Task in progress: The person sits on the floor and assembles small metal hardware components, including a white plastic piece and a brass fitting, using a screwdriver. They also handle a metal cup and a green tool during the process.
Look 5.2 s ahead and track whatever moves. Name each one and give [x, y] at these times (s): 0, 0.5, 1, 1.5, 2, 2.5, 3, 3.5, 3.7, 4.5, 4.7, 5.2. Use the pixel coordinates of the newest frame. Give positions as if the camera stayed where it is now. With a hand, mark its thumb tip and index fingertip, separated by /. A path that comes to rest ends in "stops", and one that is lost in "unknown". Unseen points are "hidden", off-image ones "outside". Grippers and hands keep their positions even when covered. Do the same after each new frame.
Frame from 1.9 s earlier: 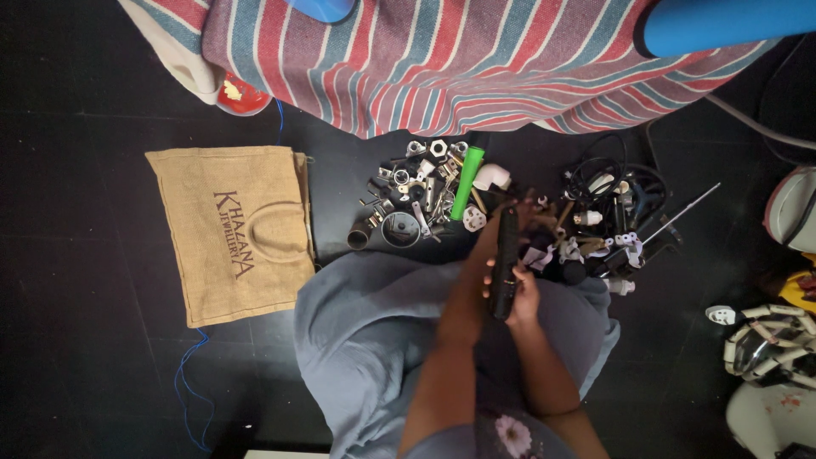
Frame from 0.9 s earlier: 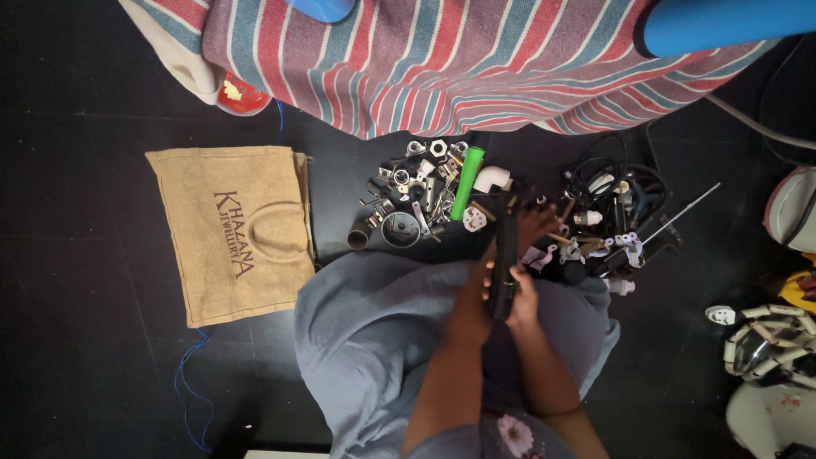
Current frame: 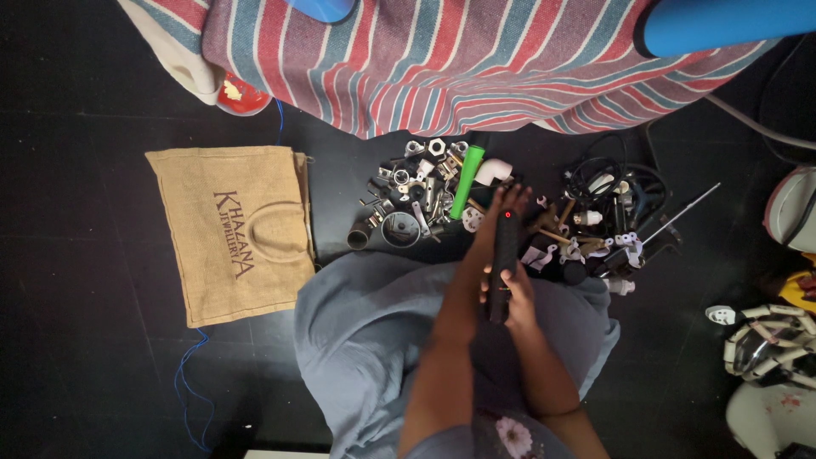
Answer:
black electric screwdriver: [504, 266] [504, 265] [507, 264] [510, 264] [510, 264] [510, 264] [510, 264] [516, 260] [560, 251] [528, 214] [525, 210] [522, 211]
small bunch of wooden dowels: hidden hidden hidden hidden hidden hidden hidden hidden hidden [350, 277] [351, 270] [377, 272]
left hand: [511, 222]/[525, 200] [517, 220]/[529, 196] [523, 215]/[527, 196] [525, 217]/[533, 198] [519, 216]/[524, 198] [518, 214]/[519, 200] [524, 229]/[537, 213] [515, 211]/[516, 198] [513, 221]/[514, 200] [331, 264]/[352, 261] [327, 258]/[343, 245] [361, 256]/[365, 247]
right hand: [507, 273]/[500, 259] [513, 270]/[500, 255] [521, 268]/[504, 252] [524, 268]/[505, 251] [525, 268]/[506, 249] [525, 268]/[506, 248] [525, 268]/[506, 247] [533, 266]/[513, 248] [574, 260]/[558, 244] [525, 227]/[550, 206] [524, 219]/[544, 200] [466, 219]/[470, 208]

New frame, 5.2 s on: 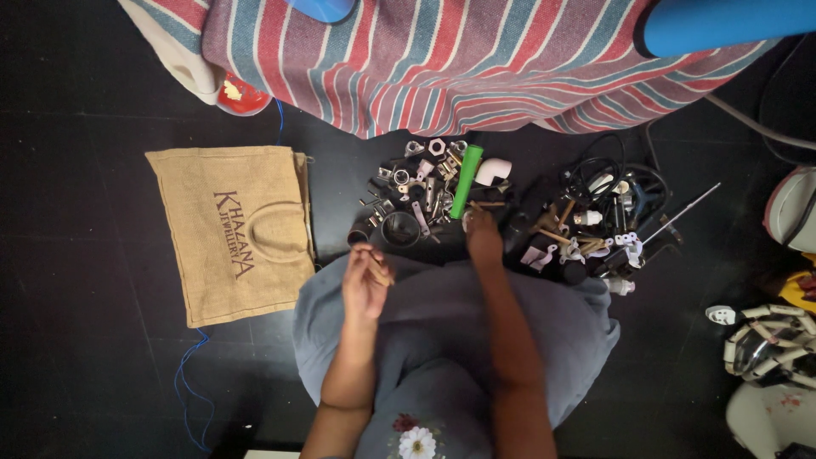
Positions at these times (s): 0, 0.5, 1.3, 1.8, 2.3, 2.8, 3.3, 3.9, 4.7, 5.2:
white plug with brass pins: [469, 222] [454, 281] [444, 320] [446, 292] [442, 282] [438, 283] [441, 281] [446, 293] stops
left hand: [363, 255]/[367, 246] [460, 297]/[452, 263] [444, 322]/[446, 304] [450, 303]/[444, 276] [454, 298]/[436, 266] [445, 291]/[436, 265] [452, 298]/[436, 265] [447, 302]/[443, 274] [448, 307]/[444, 277] [452, 305]/[438, 272]
right hand: [469, 219]/[472, 209] [471, 281]/[467, 274] [456, 312]/[464, 305] [463, 287]/[463, 289] [461, 284]/[454, 282] [452, 292]/[448, 285] [459, 286]/[452, 280] [460, 291]/[459, 285] [458, 291]/[459, 284] [459, 287]/[451, 282]

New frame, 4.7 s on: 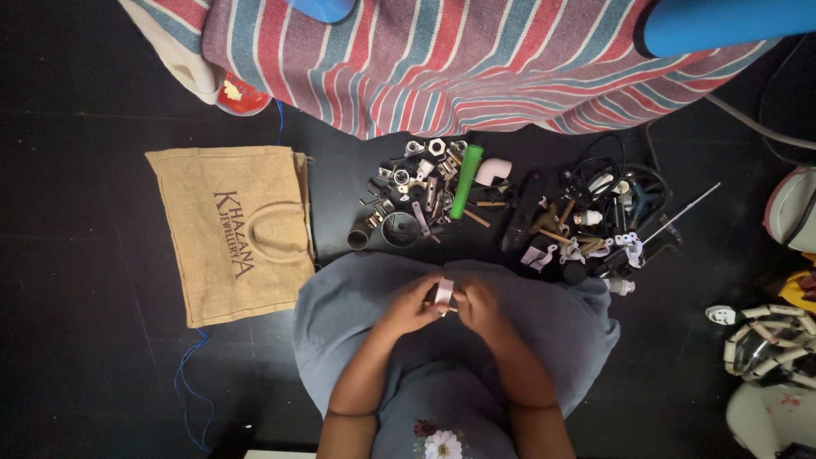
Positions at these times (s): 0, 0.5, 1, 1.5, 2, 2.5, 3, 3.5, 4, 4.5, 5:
left hand: [447, 307]/[443, 278] [451, 305]/[437, 273] [434, 286]/[433, 265] [438, 288]/[434, 266] [440, 293]/[435, 268] [451, 305]/[442, 273] [443, 300]/[439, 277] [448, 304]/[440, 277] [446, 302]/[446, 280] [437, 293]/[440, 275] [437, 291]/[440, 274]

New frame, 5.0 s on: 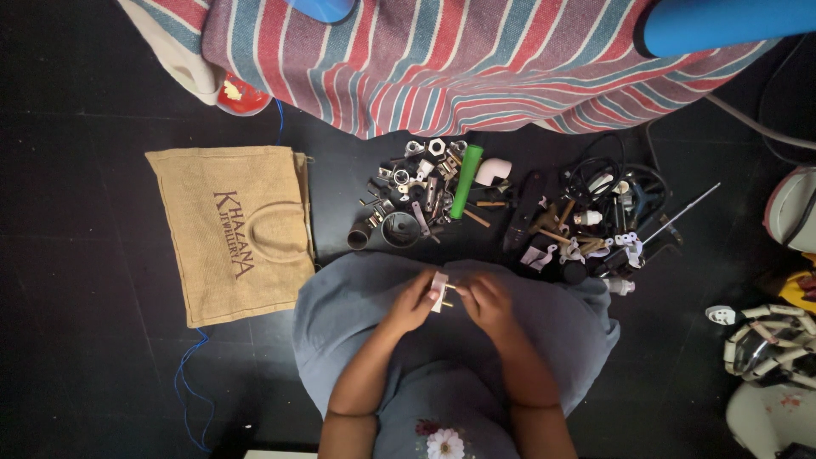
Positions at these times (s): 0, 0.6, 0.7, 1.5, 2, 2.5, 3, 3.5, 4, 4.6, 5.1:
left hand: [436, 291]/[439, 273] [438, 297]/[445, 284] [440, 299]/[444, 282] [444, 296]/[449, 284] [448, 305]/[434, 258] [459, 313]/[447, 275] [449, 311]/[438, 271] [448, 305]/[435, 268] [450, 314]/[439, 274] stops
right hand: [455, 290]/[459, 282] [445, 300]/[458, 290] [446, 297]/[458, 292] [472, 275]/[456, 268] [454, 288]/[455, 281] [457, 277]/[454, 275] [451, 285]/[450, 281] stops

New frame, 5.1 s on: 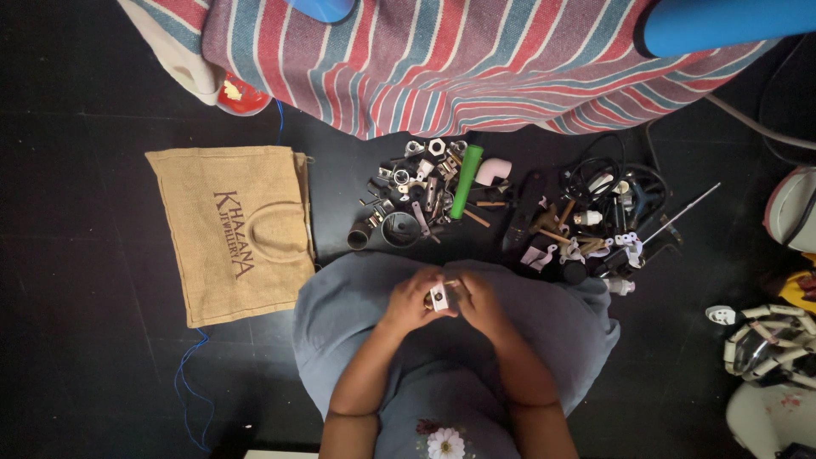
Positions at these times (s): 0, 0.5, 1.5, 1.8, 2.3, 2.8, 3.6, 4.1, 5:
left hand: [454, 316]/[436, 278] [444, 310]/[427, 269] [451, 313]/[434, 275] [442, 302]/[428, 266] [448, 301]/[436, 269] [464, 310]/[454, 281] [454, 296]/[443, 269] [456, 301]/[440, 268] [454, 297]/[455, 289]
right hand: [455, 284]/[451, 277] [446, 292]/[445, 286] [454, 286]/[448, 278] [445, 288]/[441, 282] [452, 282]/[449, 278] [464, 267]/[458, 278] [459, 267]/[454, 266] [458, 274]/[450, 269] [462, 273]/[455, 264]

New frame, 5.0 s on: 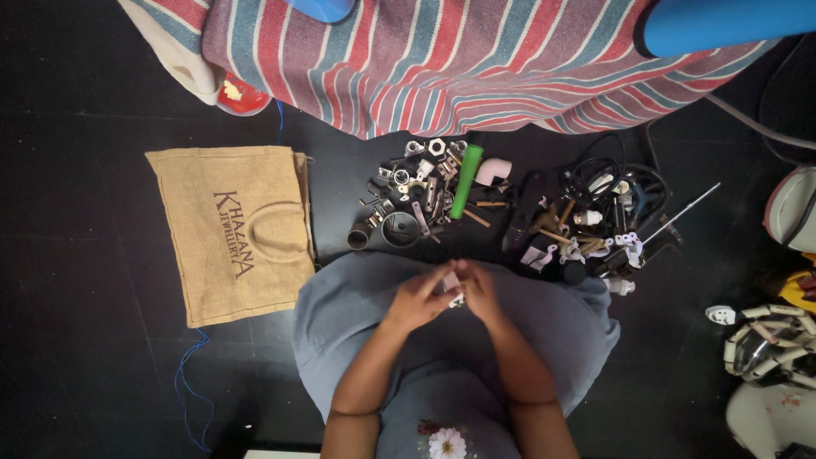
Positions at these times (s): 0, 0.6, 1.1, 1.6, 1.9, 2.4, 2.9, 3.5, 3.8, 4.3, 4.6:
white plug with brass pins: [453, 288] [438, 288] [439, 283] [398, 286] [386, 291] [389, 286] [386, 284] [396, 290] [403, 292] [435, 281] [434, 278]
left hand: [454, 297]/[456, 289] [448, 301]/[431, 265] [450, 300]/[434, 266] [382, 299]/[402, 261] [376, 305]/[392, 265] [376, 300]/[392, 261] [376, 300]/[391, 260] [403, 318]/[406, 264] [413, 318]/[411, 266] [445, 297]/[434, 262] [446, 298]/[431, 260]
right hand: [463, 273]/[456, 264] [456, 277]/[453, 281] [465, 276]/[450, 279] [526, 223]/[535, 220] [519, 216]/[529, 223] [517, 212]/[529, 223] [507, 216]/[530, 216] [504, 218]/[527, 222] [506, 219]/[527, 220] [446, 294]/[450, 281] [449, 288]/[450, 280]

